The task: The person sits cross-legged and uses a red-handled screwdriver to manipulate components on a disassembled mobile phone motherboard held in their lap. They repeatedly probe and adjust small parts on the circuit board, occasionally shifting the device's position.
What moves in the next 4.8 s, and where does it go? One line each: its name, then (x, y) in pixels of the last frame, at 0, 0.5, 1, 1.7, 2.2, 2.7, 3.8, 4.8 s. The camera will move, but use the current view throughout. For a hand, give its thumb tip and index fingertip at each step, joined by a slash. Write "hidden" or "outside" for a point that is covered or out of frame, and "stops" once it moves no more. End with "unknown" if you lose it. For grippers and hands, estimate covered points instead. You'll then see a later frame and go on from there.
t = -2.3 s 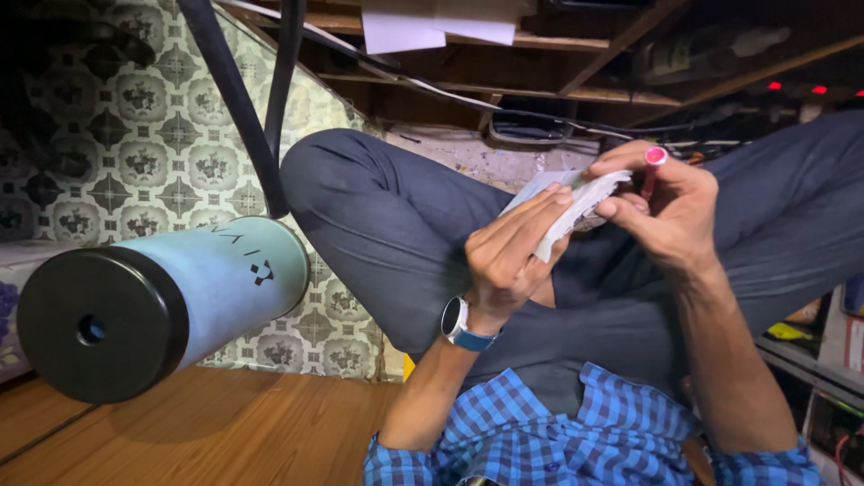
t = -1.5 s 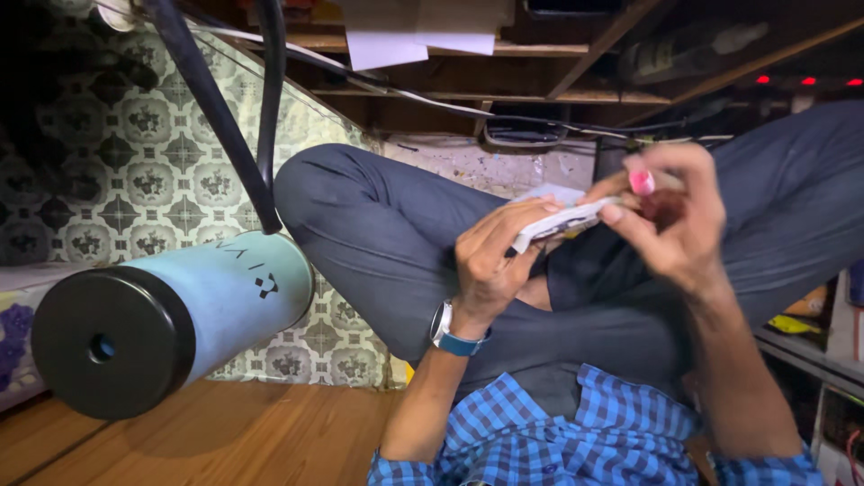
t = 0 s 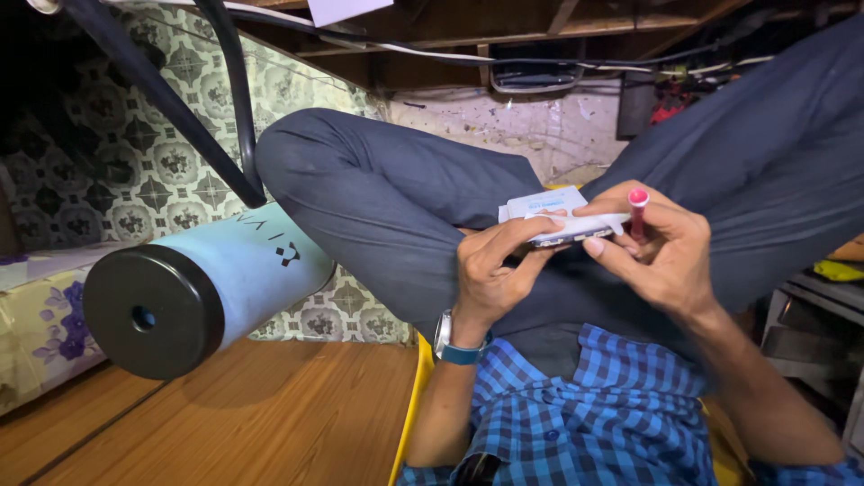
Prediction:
red-handled screwdriver: (637, 213) (632, 206) (593, 167) (591, 167) (583, 176) (586, 184) (606, 229) (619, 218)
disassembled phone with white paper backing: (574, 227) (568, 224) (552, 214) (559, 217) (543, 218) (536, 228) (543, 244) (548, 237)
left hand: (557, 240)/(553, 222) (554, 235)/(549, 221) (565, 230)/(551, 226) (572, 229)/(561, 225) (551, 231)/(537, 225) (540, 242)/(523, 235) (542, 261)/(531, 245) (551, 251)/(544, 239)
right hand: (589, 241)/(585, 214) (580, 233)/(581, 212) (571, 204)/(550, 146) (576, 208)/(548, 154) (556, 215)/(545, 174) (566, 217)/(554, 187) (569, 251)/(572, 218) (580, 241)/(576, 208)

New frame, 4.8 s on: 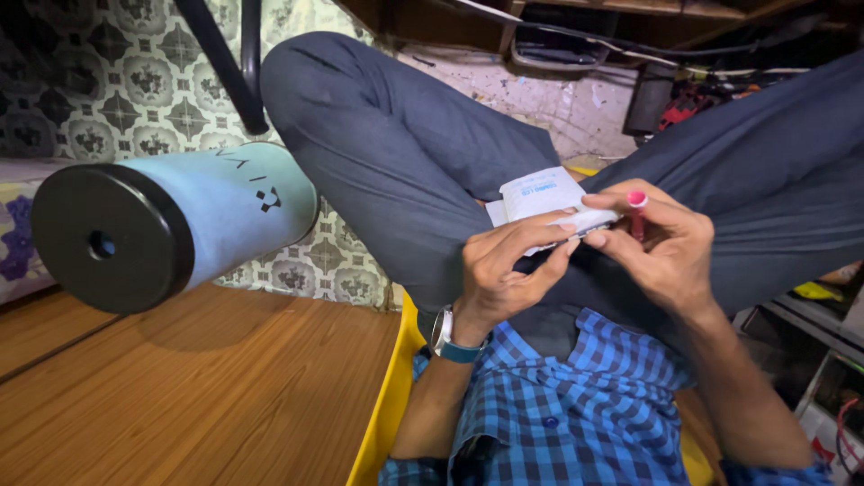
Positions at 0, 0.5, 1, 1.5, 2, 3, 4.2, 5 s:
red-handled screwdriver: (637, 215) (627, 223) (632, 209) (626, 210) (633, 217) (656, 198) (583, 298) (622, 174)
disassembled phone with white paper backing: (564, 224) (561, 228) (563, 222) (556, 219) (556, 226) (573, 220) (584, 222) (558, 212)
left hand: (568, 239)/(565, 225) (566, 236)/(562, 222) (568, 232)/(559, 216) (562, 231)/(553, 217) (546, 238)/(544, 222) (561, 235)/(551, 207) (574, 236)/(572, 215) (557, 243)/(538, 221)
right hand: (593, 233)/(594, 199) (585, 234)/(588, 211) (588, 230)/(589, 204) (597, 222)/(596, 200) (597, 231)/(598, 207) (604, 223)/(625, 186) (602, 254)/(599, 234) (577, 212)/(579, 148)

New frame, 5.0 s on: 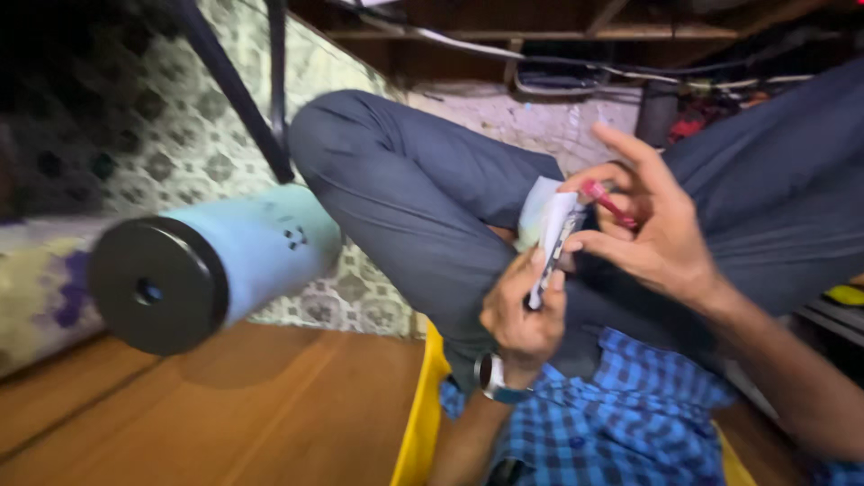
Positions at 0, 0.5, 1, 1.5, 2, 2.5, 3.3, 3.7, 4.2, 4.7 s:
red-handled screwdriver: (609, 204) (609, 227) (638, 220) (640, 218) (627, 223) (615, 277) (583, 269) (591, 275) (633, 221) (601, 194)
disassembled phone with white paper backing: (555, 243) (561, 233) (587, 244) (585, 237) (580, 234) (569, 237) (552, 238) (558, 246) (567, 232) (571, 224)
left hand: (558, 272)/(537, 253) (602, 279)/(561, 241) (575, 249)/(569, 219) (567, 240)/(570, 225) (565, 238)/(570, 225) (555, 241)/(563, 228) (558, 238)/(560, 222) (551, 237)/(556, 226) (561, 254)/(558, 249) (585, 236)/(578, 239)
right hand: (572, 242)/(566, 184) (597, 248)/(578, 216) (595, 252)/(616, 221) (594, 238)/(603, 219) (588, 238)/(597, 221) (580, 247)/(603, 237) (584, 244)/(583, 231) (575, 248)/(574, 232) (578, 231)/(594, 195) (570, 219)/(560, 175)

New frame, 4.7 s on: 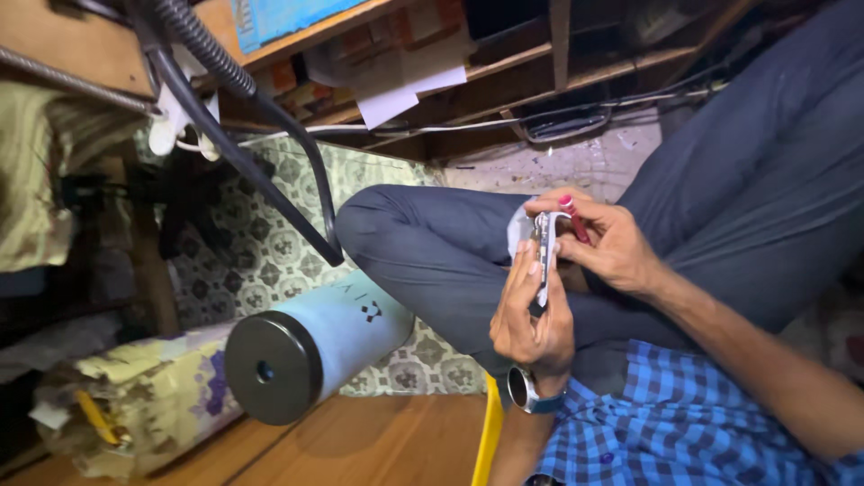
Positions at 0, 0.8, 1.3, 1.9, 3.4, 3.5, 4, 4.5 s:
red-handled screwdriver: (574, 219) (572, 226) (570, 228) (570, 229) (594, 223) (596, 222) (596, 229) (594, 294)
disassembled phone with white paper backing: (543, 251) (546, 256) (545, 258) (544, 258) (554, 244) (556, 244) (556, 240) (530, 258)
left hand: (547, 260)/(536, 265) (554, 259)/(543, 272) (555, 260)/(544, 278) (555, 259)/(539, 273) (541, 257)/(536, 249) (543, 255)/(537, 246) (541, 256)/(535, 250) (536, 263)/(527, 253)
right hand: (552, 246)/(533, 210) (553, 253)/(532, 215) (552, 251)/(531, 216) (553, 253)/(532, 218) (562, 256)/(559, 236) (563, 256)/(559, 235) (562, 251)/(555, 220) (562, 258)/(559, 246)

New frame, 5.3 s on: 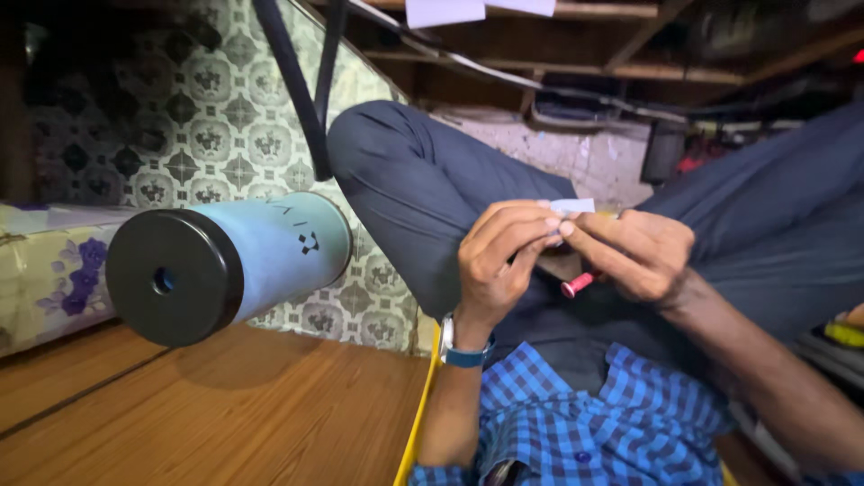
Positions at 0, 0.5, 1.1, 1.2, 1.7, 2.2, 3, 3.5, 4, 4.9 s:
red-handled screwdriver: (578, 283) (617, 208) (625, 187) (625, 188) (625, 185) (624, 182) (625, 189) (626, 206) (641, 190) (607, 276)
disassembled phone with white paper backing: (564, 219) (560, 201) (558, 208) (558, 209) (560, 207) (559, 207) (562, 207) (571, 211) (573, 206) (542, 206)
left hand: (552, 228)/(552, 218) (560, 231)/(553, 224) (566, 225)/(552, 227) (566, 224)/(552, 227) (567, 223)/(554, 224) (570, 220)/(551, 221) (568, 219)/(561, 204) (561, 222)/(561, 208) (566, 225)/(563, 208) (516, 225)/(520, 181)
right hand: (583, 244)/(578, 222) (580, 214)/(580, 175) (582, 210)/(582, 174) (581, 208)/(582, 173) (581, 207)/(581, 174) (581, 204)/(582, 171) (582, 208)/(581, 184) (586, 214)/(584, 201) (591, 209)/(596, 182) (560, 248)/(559, 203)

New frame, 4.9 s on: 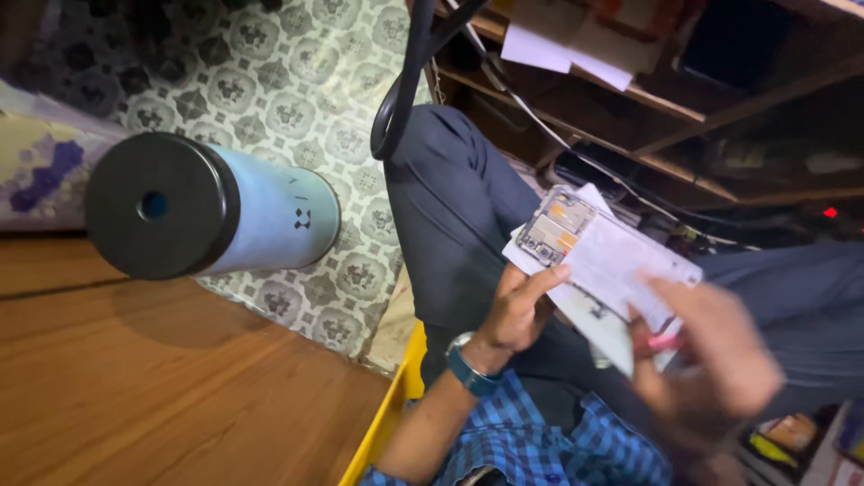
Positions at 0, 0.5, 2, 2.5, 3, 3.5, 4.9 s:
red-handled screwdriver: (661, 343) (656, 239) (559, 237) (592, 268) (820, 148) outside outside
disassembled phone with white paper backing: (601, 263) (590, 247) (507, 241) (529, 264) (669, 166) (649, 165) (657, 167)
left hand: (558, 272)/(570, 235) (522, 230)/(535, 215) (493, 237)/(477, 214) (523, 265)/(511, 228) (653, 153)/(712, 120) (634, 148)/(684, 128) (644, 149)/(689, 114)
right hand: (618, 304)/(644, 264) (626, 244)/(640, 229) (532, 253)/(540, 225) (566, 271)/(570, 257) (810, 170)/(817, 151) outside outside

